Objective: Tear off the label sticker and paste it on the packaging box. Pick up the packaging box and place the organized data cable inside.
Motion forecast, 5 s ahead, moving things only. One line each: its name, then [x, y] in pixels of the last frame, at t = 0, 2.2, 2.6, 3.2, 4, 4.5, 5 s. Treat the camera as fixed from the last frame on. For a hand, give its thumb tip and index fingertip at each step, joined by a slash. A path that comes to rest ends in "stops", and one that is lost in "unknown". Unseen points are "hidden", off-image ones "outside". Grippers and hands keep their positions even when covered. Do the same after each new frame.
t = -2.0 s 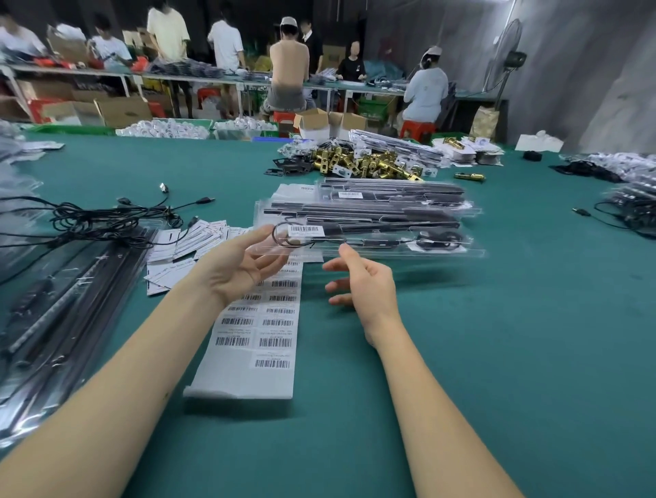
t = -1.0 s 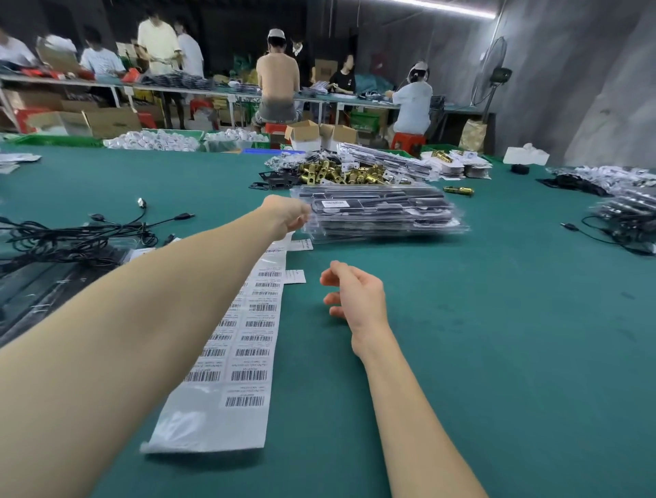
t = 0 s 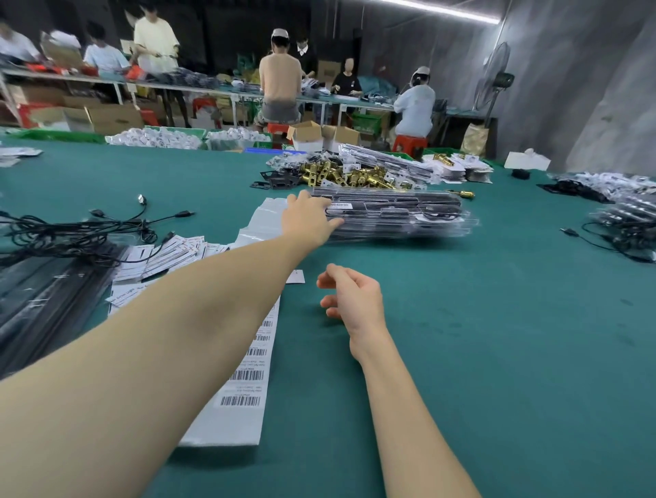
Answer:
clear blister pack with barcode sticker: [395, 206] [382, 203] stops
clear blister pack with black rods: [43, 303] [43, 303] [68, 290] [105, 272] [313, 317] [377, 310] [377, 323]
black coiled USB cable: hidden hidden hidden [22, 218] [246, 223] [258, 233] [261, 233]
long barcode label sheet: [258, 329] [258, 329] [258, 329] [258, 329] [258, 329] [258, 329] [213, 318]
right hand: [329, 268]/[318, 280] [54, 338]/[45, 328] unknown

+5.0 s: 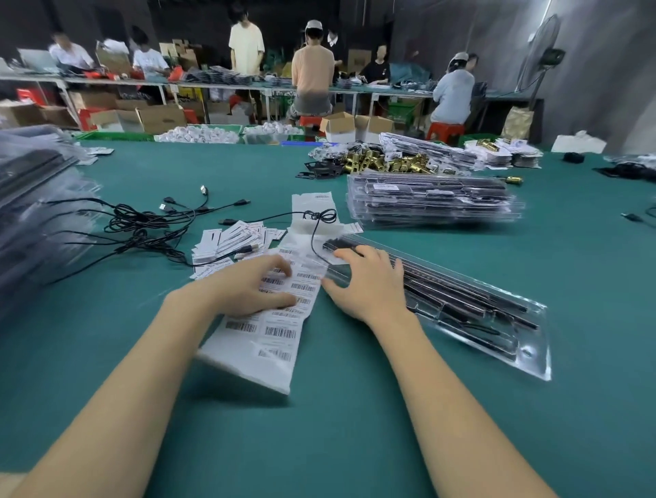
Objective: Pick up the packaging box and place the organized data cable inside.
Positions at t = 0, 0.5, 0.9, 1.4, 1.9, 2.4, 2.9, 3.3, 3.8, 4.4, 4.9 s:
clear blister pack with black rods: [436, 298] [451, 279] stops
black coiled USB cable: [321, 217] [319, 230] [318, 228] [320, 234] [353, 239] [337, 227] [340, 230] [321, 224] [318, 227] [331, 229] [326, 231]
long barcode label sheet: [287, 290] [263, 313] [272, 320] [282, 311] stops
left hand: [297, 301]/[293, 270] [299, 276]/[293, 272] [312, 268]/[309, 267] [321, 222]/[320, 226] [341, 246]/[352, 234] [335, 236]/[337, 223] [344, 241]/[342, 225] [324, 231]/[319, 223] [321, 234]/[317, 224] [329, 236]/[333, 225] [326, 239]/[317, 220]
right hand: [324, 278]/[334, 253] [353, 258]/[355, 247] [319, 270]/[322, 238] [323, 267]/[327, 249] [375, 226]/[350, 197] [349, 210]/[349, 208] [345, 224]/[350, 222] [324, 272]/[333, 272] [346, 260]/[348, 262] [342, 227]/[338, 218] [335, 236]/[331, 222]

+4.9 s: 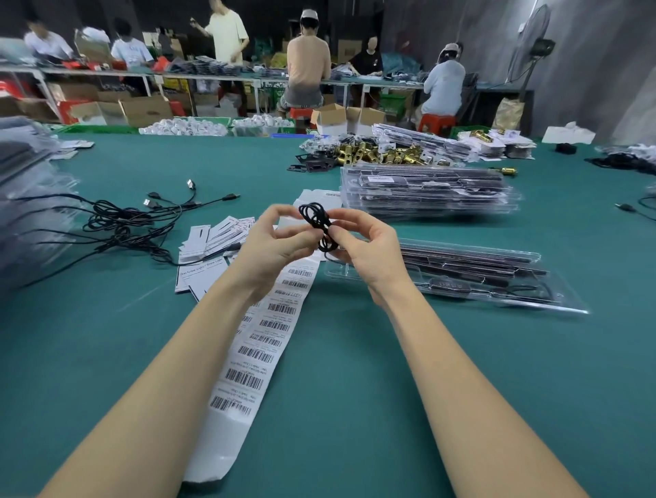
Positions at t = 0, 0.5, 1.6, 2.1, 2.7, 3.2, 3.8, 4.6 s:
black coiled USB cable: [320, 226] [305, 237] [359, 271] [361, 271] [356, 271] [355, 267] [361, 274] [365, 277]
left hand: [320, 235]/[310, 214] [306, 239]/[310, 230] [360, 277]/[370, 263] [360, 274]/[368, 259] [355, 271]/[361, 263] [356, 266]/[353, 264] [361, 263]/[362, 267] [361, 272]/[367, 264]
right hand: [330, 231]/[325, 216] [325, 243]/[326, 223] [371, 248]/[367, 250] [369, 245]/[367, 247] [394, 241]/[385, 240] [369, 299]/[369, 264] [367, 303]/[376, 274] [360, 301]/[375, 273]

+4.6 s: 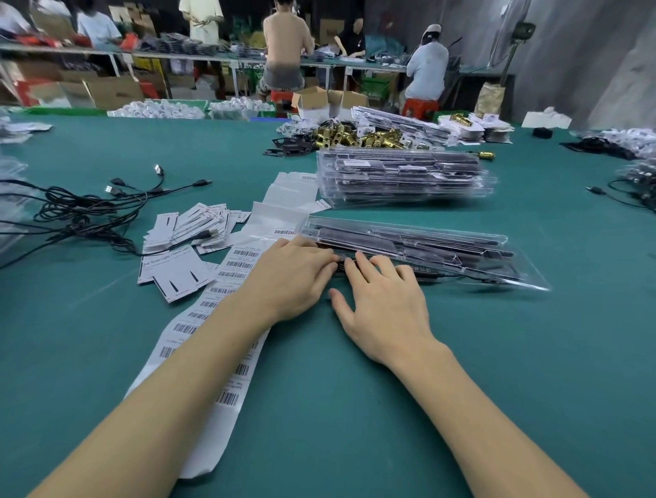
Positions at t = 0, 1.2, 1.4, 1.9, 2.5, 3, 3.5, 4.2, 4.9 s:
black coiled USB cable: [338, 263] [335, 259] [330, 264] [332, 264] [337, 265] [336, 268] [349, 268] [358, 268] [367, 267]
left hand: [334, 258]/[341, 250] [329, 257]/[340, 240] [309, 257]/[338, 248] [318, 252]/[334, 252] [325, 265]/[332, 254] [329, 265]/[339, 256] [344, 274]/[350, 257] [355, 277]/[358, 247] [343, 275]/[358, 260]
right hand: [333, 288]/[350, 259] [328, 290]/[342, 252] [327, 290]/[346, 247] [315, 292]/[341, 250] [313, 298]/[340, 249] [317, 297]/[343, 248] [343, 291]/[354, 258] [351, 293]/[356, 255] [345, 258]/[348, 261]

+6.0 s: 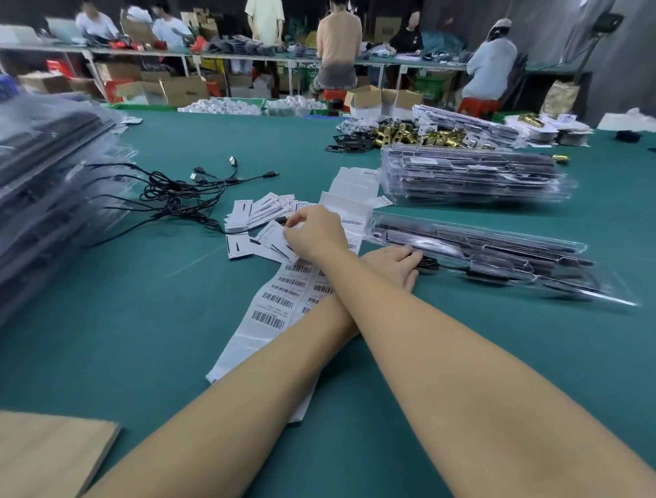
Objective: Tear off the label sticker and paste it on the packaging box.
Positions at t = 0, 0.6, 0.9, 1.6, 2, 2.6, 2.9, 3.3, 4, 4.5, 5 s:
black coiled USB cable: hidden hidden hidden [413, 266] [413, 263] [403, 263] [394, 261] hidden hidden hidden hidden
small white printed card: [279, 238] [317, 200] [406, 243] [413, 242] [411, 243] [411, 252] [410, 251] [412, 253] stops
right hand: [291, 230]/[284, 227] [332, 196]/[328, 192] [422, 250]/[413, 239] [430, 255]/[427, 252] [421, 274]/[415, 252] [416, 280]/[410, 267] [408, 282]/[404, 248] [379, 280]/[389, 244] [379, 280]/[388, 253] stops

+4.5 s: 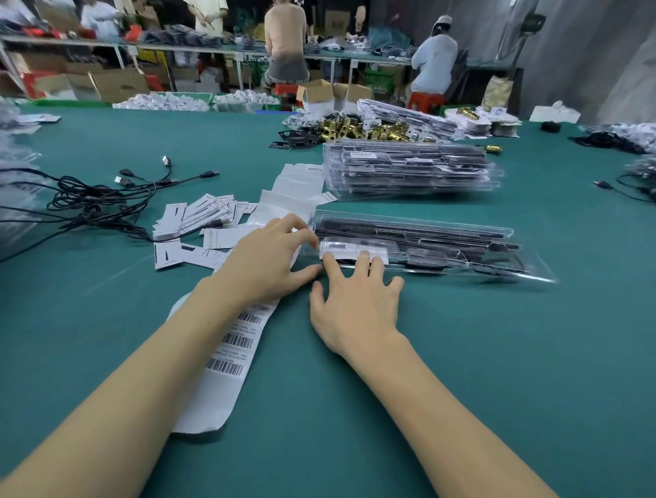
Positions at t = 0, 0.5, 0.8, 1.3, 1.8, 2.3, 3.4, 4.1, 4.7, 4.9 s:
clear blister pack with black rods: [423, 244] [422, 243] [423, 244] [426, 246] [417, 238] [416, 240] [420, 230] [419, 224] [369, 238] [369, 243]
small white printed card: [354, 253] [353, 253] [353, 254] [354, 255] [354, 254] [354, 253] [355, 253] [353, 254] [303, 242] [301, 247]
left hand: [324, 263]/[318, 246] [324, 260]/[318, 247] [324, 261]/[318, 249] [324, 261]/[317, 251] [328, 262]/[318, 252] [326, 263]/[317, 252] [309, 251]/[309, 247] [304, 246]/[307, 233] [277, 232]/[276, 229] [285, 234]/[282, 232]
right hand: [318, 280]/[330, 251] [317, 282]/[329, 252] [326, 285]/[330, 253] [328, 289]/[334, 254] [336, 287]/[348, 258] [346, 288]/[358, 267] [398, 269]/[397, 267] [404, 265]/[393, 270] [378, 263]/[380, 242] [375, 268]/[375, 252]

